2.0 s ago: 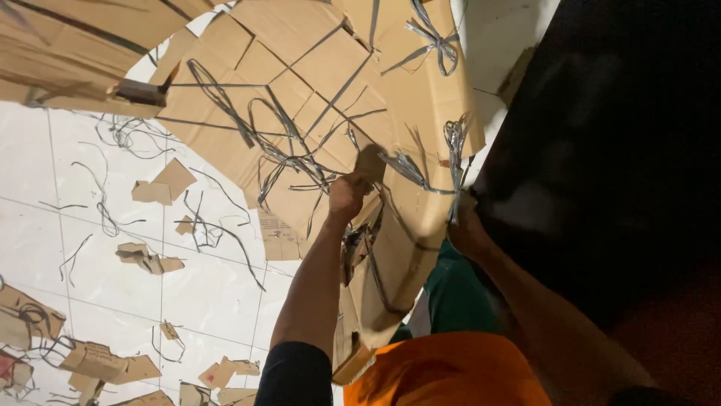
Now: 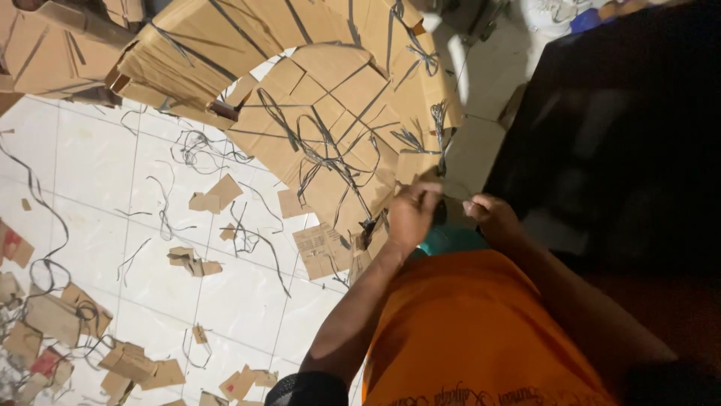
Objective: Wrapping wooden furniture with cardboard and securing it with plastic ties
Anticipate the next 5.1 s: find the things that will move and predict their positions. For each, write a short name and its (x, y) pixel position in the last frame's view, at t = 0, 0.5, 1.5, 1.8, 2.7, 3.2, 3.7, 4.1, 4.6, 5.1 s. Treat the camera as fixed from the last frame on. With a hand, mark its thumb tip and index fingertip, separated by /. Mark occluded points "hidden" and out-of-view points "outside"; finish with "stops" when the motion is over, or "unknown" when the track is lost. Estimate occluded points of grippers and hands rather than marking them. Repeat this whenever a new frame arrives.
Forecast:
grey plastic tie: (446, 196) (446, 207) (435, 195) (435, 195) (427, 191) (426, 198) (421, 194) stops
left hand: (443, 192)/(446, 191) (447, 195)/(449, 196) (442, 193)/(437, 203) (442, 193)/(434, 197) (425, 185)/(418, 187) (429, 208)/(420, 193) (430, 205)/(423, 198) (415, 207)/(414, 200) (405, 197)/(407, 199) (390, 205)/(393, 202)
right hand: (467, 208)/(470, 211) (455, 214)/(461, 217) (446, 202)/(440, 178) (443, 204)/(441, 191) (438, 196)/(441, 174) (429, 198)/(426, 194) (428, 196)/(428, 193) (431, 195)/(429, 198) (446, 195)/(446, 194) (453, 198)/(454, 200)

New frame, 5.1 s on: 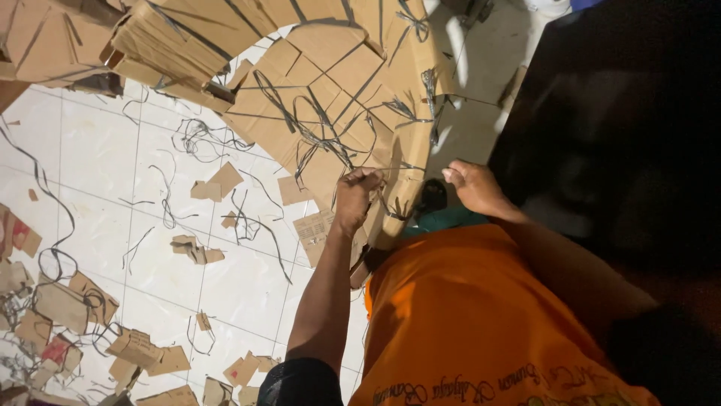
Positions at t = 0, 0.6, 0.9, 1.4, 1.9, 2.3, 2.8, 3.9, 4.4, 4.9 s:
grey plastic tie: (412, 169) (410, 168) (417, 168) (429, 169) (424, 157) (418, 157) (417, 155) (417, 166) (421, 163) (416, 168)
left hand: (381, 174)/(384, 172) (377, 172)/(373, 180) (399, 160)/(404, 163) (416, 161)/(420, 159) (426, 168)/(426, 165) (421, 161)/(426, 163) (416, 153)/(418, 163) (406, 174)/(407, 163) (422, 170)/(416, 162) (388, 174)/(385, 174)
right hand: (446, 171)/(448, 174) (455, 171)/(453, 177) (453, 176)/(452, 181) (458, 177)/(455, 179) (420, 137)/(426, 133) (428, 160)/(418, 136) (419, 164)/(421, 147) (420, 164)/(418, 161) (421, 165)/(420, 164) (438, 164)/(441, 160)

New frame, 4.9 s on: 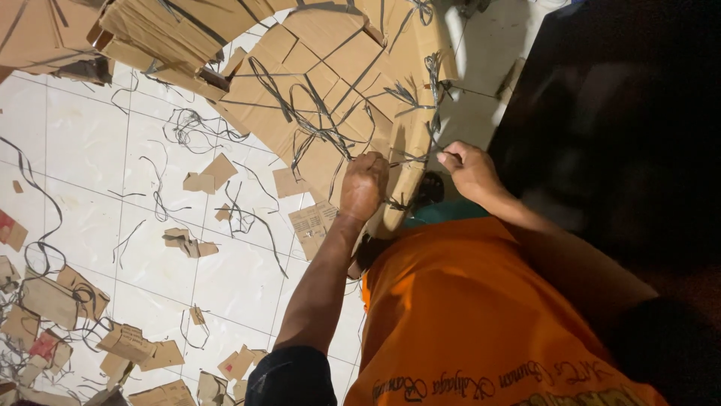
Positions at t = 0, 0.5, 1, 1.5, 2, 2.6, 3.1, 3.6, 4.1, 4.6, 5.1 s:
grey plastic tie: (417, 159) (416, 159) (417, 157) (433, 159) (428, 145) (416, 154) (419, 151) (417, 152) (417, 150) (426, 132) (418, 141)
left hand: (388, 165)/(385, 165) (394, 162)/(395, 164) (390, 153)/(389, 158) (400, 145)/(401, 138) (419, 149)/(416, 130) (396, 136)/(396, 137) (403, 159)/(401, 162) (389, 141)/(392, 155) (393, 134)/(400, 137) (414, 142)/(424, 147) (416, 138)/(423, 151)
right hand: (439, 156)/(442, 151) (471, 166)/(472, 167) (484, 171)/(483, 173) (498, 169)/(496, 174) (442, 129)/(444, 136) (449, 110)/(451, 122) (457, 111)/(457, 122) (466, 108)/(465, 121) (453, 115)/(453, 125) (430, 99)/(417, 93) (423, 148)/(423, 140)

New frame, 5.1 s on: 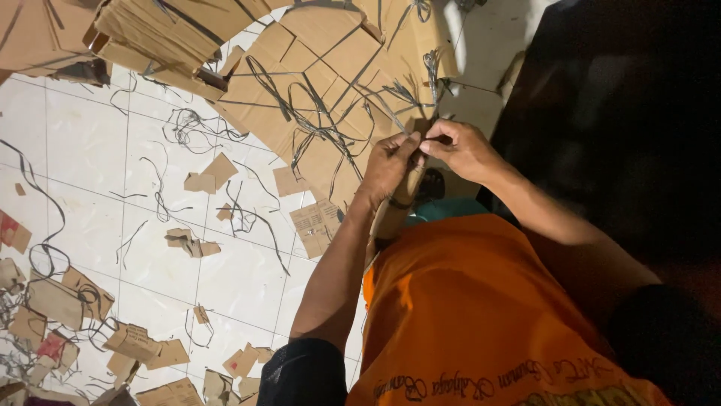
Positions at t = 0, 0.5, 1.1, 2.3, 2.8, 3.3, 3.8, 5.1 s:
grey plastic tie: (419, 139) (416, 143) (413, 138) (417, 148) (412, 147) (417, 155) stops
left hand: (417, 136)/(424, 149) (419, 136)/(417, 146) (416, 136)/(415, 135) (407, 154)/(406, 152) (416, 163)/(411, 158) (389, 182)/(386, 171) (392, 228)/(370, 205) (377, 237)/(367, 212)
right hand: (424, 146)/(424, 138) (427, 149)/(426, 131) (418, 148)/(420, 133) (421, 148)/(420, 154) (421, 149)/(419, 154) (443, 142)/(443, 136) (473, 154)/(471, 147) (356, 130)/(346, 115)

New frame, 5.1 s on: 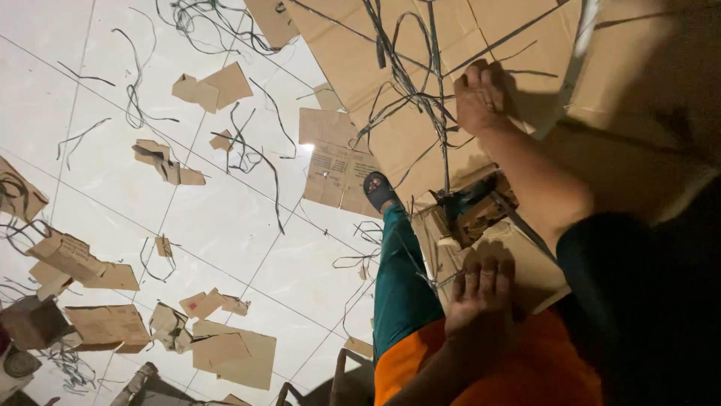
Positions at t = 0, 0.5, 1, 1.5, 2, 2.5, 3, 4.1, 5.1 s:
grey plastic tie: (411, 73) (440, 85) (530, 282) (555, 300) (598, 349) (653, 256) (603, 219) (487, 264) (454, 245)
left hand: (514, 300)/(504, 258) (506, 288)/(501, 250) (512, 305)/(496, 276) (567, 297)/(531, 253) (614, 354)/(619, 315) (571, 272)/(561, 291) (565, 234)/(591, 261) (476, 200)/(499, 226) (394, 168)/(413, 186)
right hand: (469, 111)/(459, 83) (488, 89)/(486, 92) (546, 289)/(543, 281) (549, 300)/(541, 297) (594, 316)/(582, 319) outside/(712, 300) (667, 274)/(660, 220) (526, 250)/(506, 235) (540, 245)/(504, 256)

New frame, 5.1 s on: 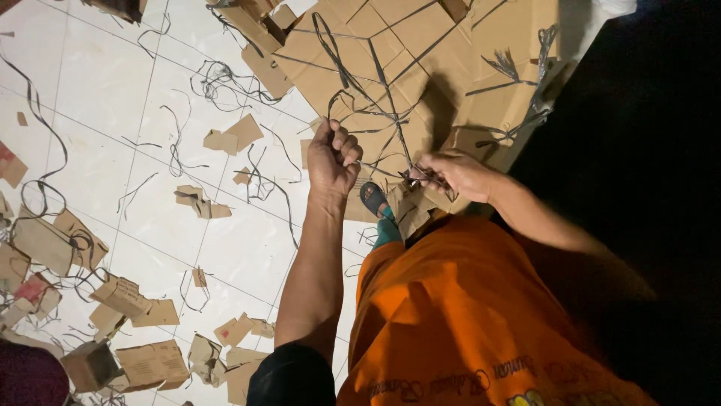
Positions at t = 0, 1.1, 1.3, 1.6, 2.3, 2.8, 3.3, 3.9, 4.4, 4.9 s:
grey plastic tie: (377, 169) (381, 162) (376, 150) (431, 167) (454, 177) (439, 198) (425, 216) (418, 224) (423, 234) (432, 225)
left hand: (324, 119)/(335, 125) (317, 125)/(328, 128) (346, 136)/(314, 130) (437, 172)/(439, 153) (460, 179)/(458, 184) (418, 182)/(420, 179) (413, 181)/(411, 179) (418, 183)/(413, 187) (422, 184)/(417, 187) (428, 181)/(421, 172)
right hand: (428, 154)/(417, 175) (438, 171)/(426, 164) (440, 164)/(429, 153) (440, 164)/(432, 150) (468, 198)/(466, 179) (500, 209)/(500, 209) (489, 264)/(488, 255) (454, 214)/(458, 215) (436, 216)/(441, 212) (442, 232)/(444, 225)

